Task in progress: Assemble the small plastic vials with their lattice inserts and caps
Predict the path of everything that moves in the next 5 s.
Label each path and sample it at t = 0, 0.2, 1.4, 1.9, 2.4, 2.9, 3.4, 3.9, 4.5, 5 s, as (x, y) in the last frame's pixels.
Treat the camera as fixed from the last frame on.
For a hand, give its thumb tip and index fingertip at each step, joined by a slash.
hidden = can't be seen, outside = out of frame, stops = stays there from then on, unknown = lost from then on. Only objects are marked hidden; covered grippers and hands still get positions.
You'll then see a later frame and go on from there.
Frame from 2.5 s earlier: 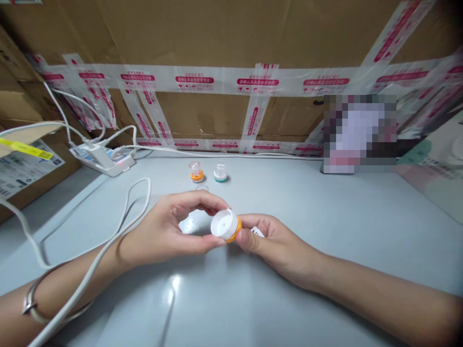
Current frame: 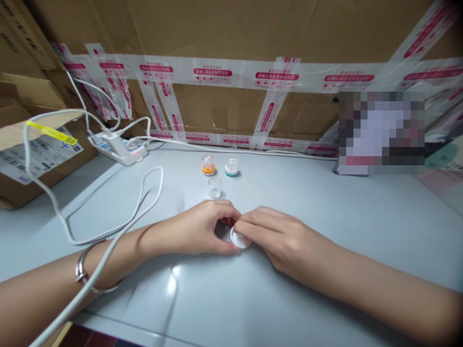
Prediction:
white vial cap with orange end: (240, 239) (240, 240) (240, 235) (241, 228) (245, 226) (244, 227) (249, 215) (256, 214) (256, 220) (249, 206)
white lattice insert: hidden hidden (244, 228) (241, 222) (244, 218) (243, 220) (241, 205) (243, 207) (244, 215) (247, 192)
clear plastic vial cup: (215, 188) (215, 188) (215, 188) (215, 188) (241, 216) (243, 220) (238, 204) (238, 206) (242, 216) (247, 190)
left hand: (239, 249)/(242, 235) (239, 248)/(241, 235) (238, 246)/(244, 230) (223, 193)/(223, 175) (240, 230)/(247, 210) (245, 228)/(248, 224) (240, 214)/(238, 205) (240, 216)/(243, 199) (234, 225)/(251, 212) (249, 215)/(252, 202)
right hand: (254, 232)/(239, 245) (251, 237)/(237, 246) (246, 238)/(238, 227) (242, 248)/(239, 219) (243, 240)/(240, 224) (244, 238)/(239, 226) (248, 227)/(240, 216) (254, 228)/(240, 205) (254, 232)/(237, 211) (258, 207)/(245, 200)

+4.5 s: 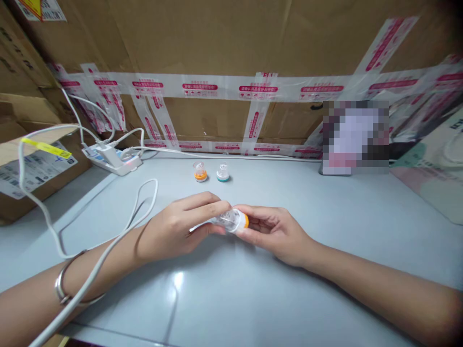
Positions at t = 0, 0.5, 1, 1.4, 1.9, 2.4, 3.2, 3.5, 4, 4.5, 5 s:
white vial cap with orange end: (241, 222) (234, 209) (232, 210) (236, 218) (236, 218) (233, 223) (233, 214) (230, 214) (235, 220) (234, 225) (237, 221)
white lattice insert: (230, 218) (232, 196) (224, 196) (223, 212) (223, 215) (222, 222) (224, 202) (226, 201) (221, 210) stops
clear plastic vial cup: (227, 219) (232, 194) (224, 195) (220, 211) (220, 215) (220, 221) (223, 200) (224, 199) (219, 209) stops
left hand: (220, 228)/(235, 214) (234, 217)/(237, 205) (229, 203)/(234, 187) (226, 223)/(228, 206) (235, 227)/(210, 216) (226, 211)/(203, 231) (217, 205)/(231, 189) (218, 199)/(232, 187) (229, 214)/(216, 210) (230, 220)/(220, 214) (232, 217)/(218, 217)
right hand: (239, 233)/(223, 215) (241, 209)/(230, 203) (239, 208)/(229, 202) (237, 218)/(220, 204) (233, 226)/(222, 207) (230, 234)/(221, 207) (239, 208)/(226, 207) (238, 207)/(222, 208) (229, 233)/(231, 217) (227, 244)/(232, 220) (228, 242)/(233, 217)

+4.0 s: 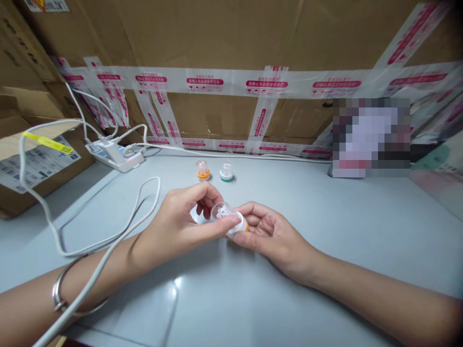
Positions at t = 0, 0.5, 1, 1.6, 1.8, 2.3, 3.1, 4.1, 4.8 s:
white vial cap with orange end: (239, 225) (239, 229) (242, 225) (238, 223) (238, 223) (239, 222) (239, 221) (243, 210) (242, 204)
white lattice insert: (224, 213) (224, 217) (225, 214) (230, 211) (230, 209) (231, 209) (230, 209) (240, 195) (236, 188)
clear plastic vial cup: (222, 212) (222, 216) (223, 213) (228, 209) (228, 207) (229, 207) (228, 207) (240, 194) (236, 187)
left hand: (234, 217)/(219, 212) (234, 224)/(224, 217) (237, 221)/(221, 220) (226, 215)/(241, 208) (224, 218)/(241, 188) (222, 209)/(236, 194) (226, 218)/(243, 198) (234, 215)/(239, 182) (243, 204)/(246, 197)
right hand: (233, 238)/(235, 221) (231, 250)/(236, 224) (231, 248)/(238, 220) (238, 229)/(235, 214) (238, 224)/(233, 212) (239, 222)/(234, 211) (240, 219)/(233, 209) (248, 203)/(236, 203) (248, 205)/(235, 198)

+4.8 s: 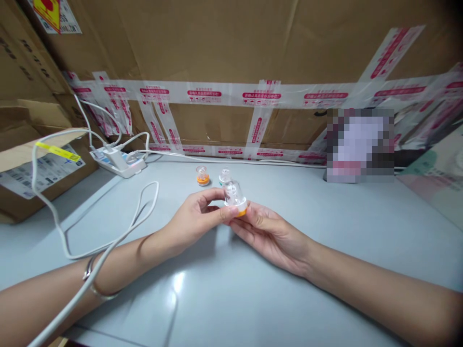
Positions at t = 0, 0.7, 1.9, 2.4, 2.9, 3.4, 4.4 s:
white vial cap with orange end: (238, 207) (238, 211) (247, 193) (243, 182) stops
white lattice insert: (233, 193) (232, 194) (247, 189) (244, 176) stops
clear plastic vial cup: (233, 192) (232, 194) (247, 188) (245, 174) stops
orange vial cap with white end: (203, 180) (203, 180) (203, 180) (203, 180) (200, 179) (225, 209) (238, 229)
white lattice insert: (202, 173) (202, 173) (202, 173) (202, 173) (199, 173) (225, 200) (236, 221)
clear plastic vial cup: (202, 172) (202, 172) (202, 172) (202, 172) (199, 172) (225, 199) (235, 220)
left hand: (239, 208)/(243, 201) (242, 214)/(242, 205) (220, 207)/(226, 184) (202, 181)/(204, 167) (205, 181)/(197, 153) (228, 212)/(234, 186) (239, 228)/(237, 220)
right hand: (244, 208)/(232, 202) (244, 213)/(236, 204) (242, 199)/(245, 188) (240, 184)/(242, 181) (253, 174)/(259, 160) (249, 234)/(247, 215) (232, 240)/(235, 239)

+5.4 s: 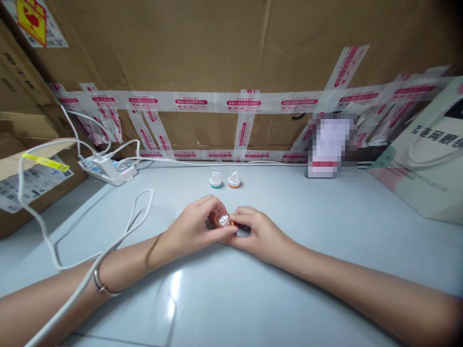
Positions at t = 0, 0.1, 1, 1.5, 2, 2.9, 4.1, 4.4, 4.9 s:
orange vial cap with white end: (229, 224) (227, 224) (228, 229) (231, 232) (227, 235) (223, 232) (218, 215) stops
white lattice insert: (224, 221) (222, 222) (222, 230) (223, 228) (223, 230) (225, 224) (232, 214) (232, 213) (230, 217)
clear plastic vial cup: (223, 220) (221, 221) (221, 230) (222, 227) (222, 229) (224, 223) (232, 213) stops
left hand: (233, 229)/(224, 221) (233, 227)/(218, 222) (235, 231)/(222, 230) (232, 236)/(227, 216) (217, 234)/(235, 237) (227, 244)/(221, 227) (227, 227)/(228, 209) (228, 223)/(233, 216) (227, 225)/(228, 220)
right hand: (224, 238)/(226, 238) (224, 238)/(227, 241) (222, 246)/(227, 245) (221, 248)/(225, 245) (219, 248)/(221, 242) (224, 246)/(221, 234) (226, 211)/(232, 214) (227, 215)/(230, 212) (229, 220)/(227, 215)

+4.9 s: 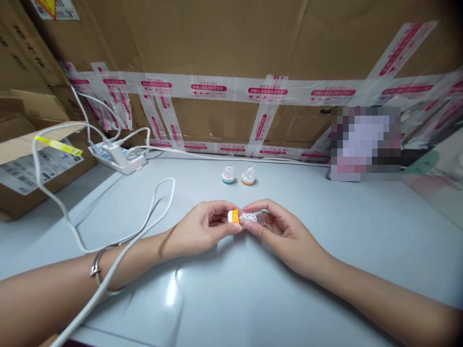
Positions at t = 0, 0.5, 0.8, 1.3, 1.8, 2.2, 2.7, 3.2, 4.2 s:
orange vial cap with white end: (234, 217) (229, 214) (231, 216) (238, 230) (231, 211) (232, 204) stops
white lattice insert: (249, 218) (240, 210) (244, 211) (267, 224) (263, 213) (254, 220) (248, 229) (244, 233) (241, 238)
clear plastic vial cup: (255, 218) (264, 201) (255, 197) stops
left hand: (246, 227)/(245, 221) (237, 224)/(234, 209) (239, 226)/(241, 207) (242, 237)/(250, 223) (235, 222)/(238, 206) (234, 218)/(235, 194) (248, 241)/(254, 224) (242, 241)/(250, 230) (240, 237)/(246, 236)
right hand: (248, 222)/(245, 215) (261, 206)/(256, 191) (260, 201)/(257, 176) (261, 224)/(257, 220) (258, 218)/(255, 210) (252, 226)/(248, 217) (251, 236)/(258, 221) (247, 239)/(251, 232) (242, 235)/(244, 227)

